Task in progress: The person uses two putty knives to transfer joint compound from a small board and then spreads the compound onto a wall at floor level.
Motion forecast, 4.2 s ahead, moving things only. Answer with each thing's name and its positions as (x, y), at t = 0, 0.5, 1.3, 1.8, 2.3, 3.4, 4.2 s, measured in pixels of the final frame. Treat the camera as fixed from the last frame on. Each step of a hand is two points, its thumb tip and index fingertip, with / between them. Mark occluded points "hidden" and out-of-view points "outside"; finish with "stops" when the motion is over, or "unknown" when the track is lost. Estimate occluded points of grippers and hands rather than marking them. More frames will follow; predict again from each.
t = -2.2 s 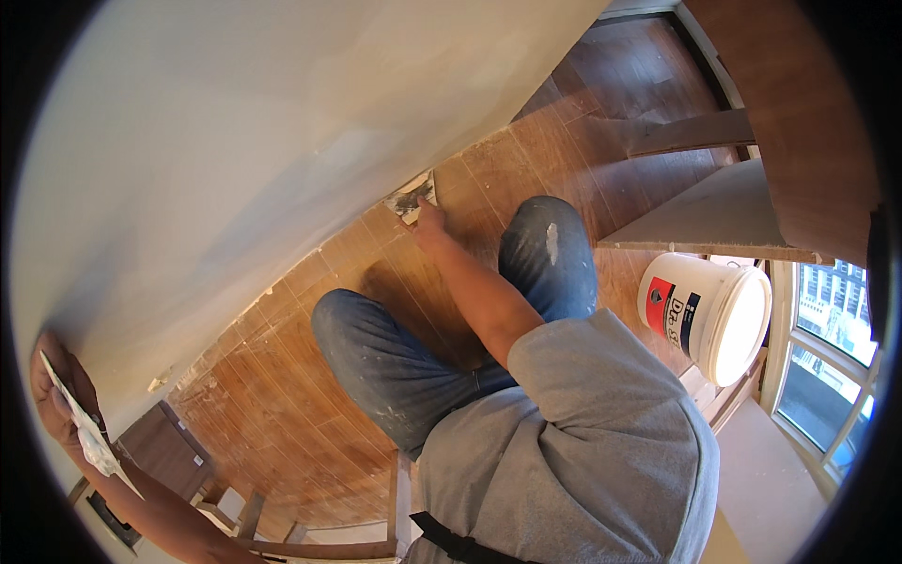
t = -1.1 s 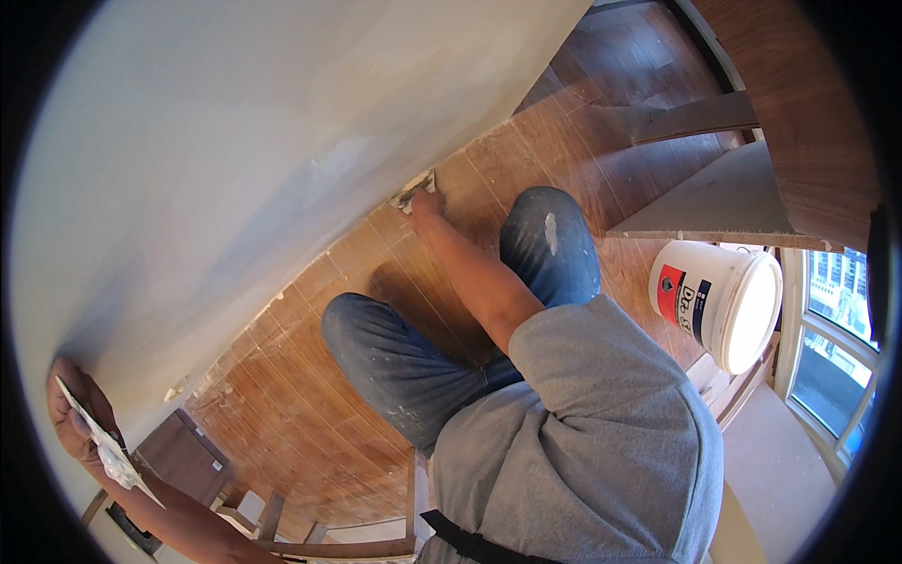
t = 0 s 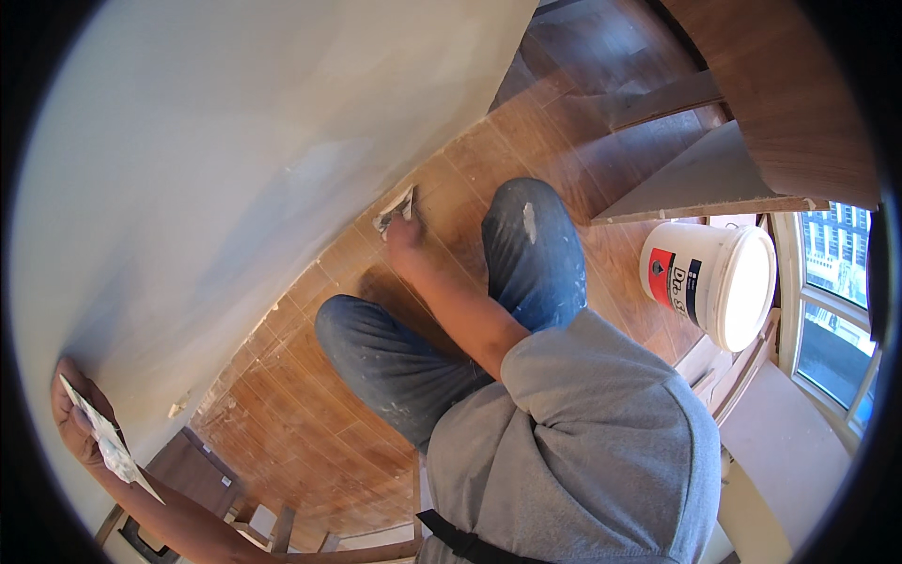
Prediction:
smaller metal putty knife with wooden grip: (397, 210) (404, 191) (396, 208) (410, 181) (385, 177) (384, 200) (374, 220)
left hand: (77, 421)/(73, 366) (80, 435)/(76, 378) (75, 413)/(81, 393) (75, 419)/(82, 406) stops
right hand: (390, 215)/(399, 205) (401, 192)/(401, 186) (390, 211)/(398, 205) (410, 177)/(413, 173) (380, 193)/(395, 176) (376, 196)/(378, 194) (368, 218)/(371, 210)

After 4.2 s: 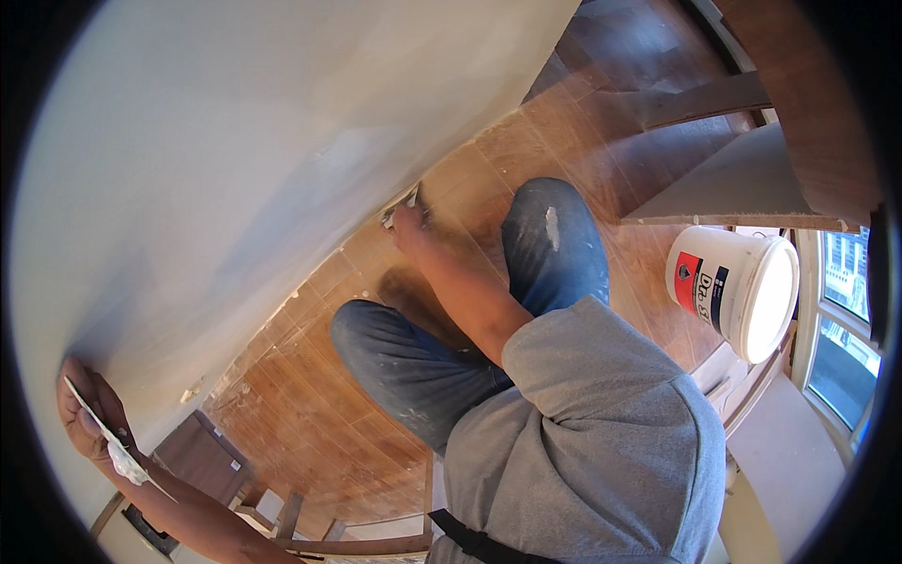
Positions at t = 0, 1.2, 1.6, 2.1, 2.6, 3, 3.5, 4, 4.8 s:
wide putty knife loaded with white compound: (117, 447) (115, 450) (114, 448) (108, 446) (110, 442) (103, 435) (110, 445) stops
smaller metal putty knife with wooden grip: (402, 206) (403, 202) (379, 204) (410, 195) (392, 187) (410, 205) (414, 191) (383, 203) (424, 177)
left hand: (80, 413)/(85, 398) (79, 416)/(84, 401) (79, 411)/(82, 398) (71, 406)/(76, 389) (79, 409)/(82, 390) (65, 395)/(72, 380) (76, 410)/(78, 393) stops
right hand: (395, 204)/(399, 196) (398, 198)/(401, 190) (368, 209)/(384, 191) (400, 197)/(401, 187) (373, 200)/(380, 189) (397, 207)/(397, 202) (407, 188)/(407, 184) (378, 220)/(395, 198) (421, 168)/(420, 166)

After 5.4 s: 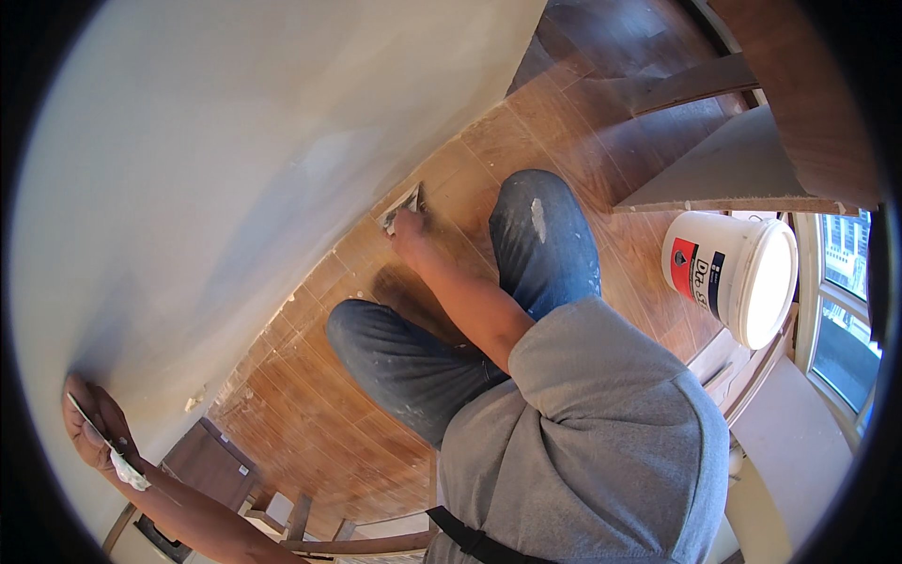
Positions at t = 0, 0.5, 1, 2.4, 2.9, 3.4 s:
wide putty knife loaded with white compound: (118, 458) (116, 443) (123, 394) (412, 360) (429, 378) (424, 384)
smaller metal putty knife with wooden grip: (403, 207) (382, 188) (399, 281) (477, 366) (488, 414) (466, 419)
left hand: (85, 428)/(90, 411) (79, 409)/(84, 394) (90, 389)/(97, 331) (380, 367)/(386, 338) (397, 363)/(406, 335) (400, 364)/(407, 339)
right hand: (397, 210)/(396, 204) (366, 193)/(372, 178) (410, 280)/(400, 276) (504, 406)/(482, 372) (519, 450)/(494, 447) (506, 452)/(481, 450)

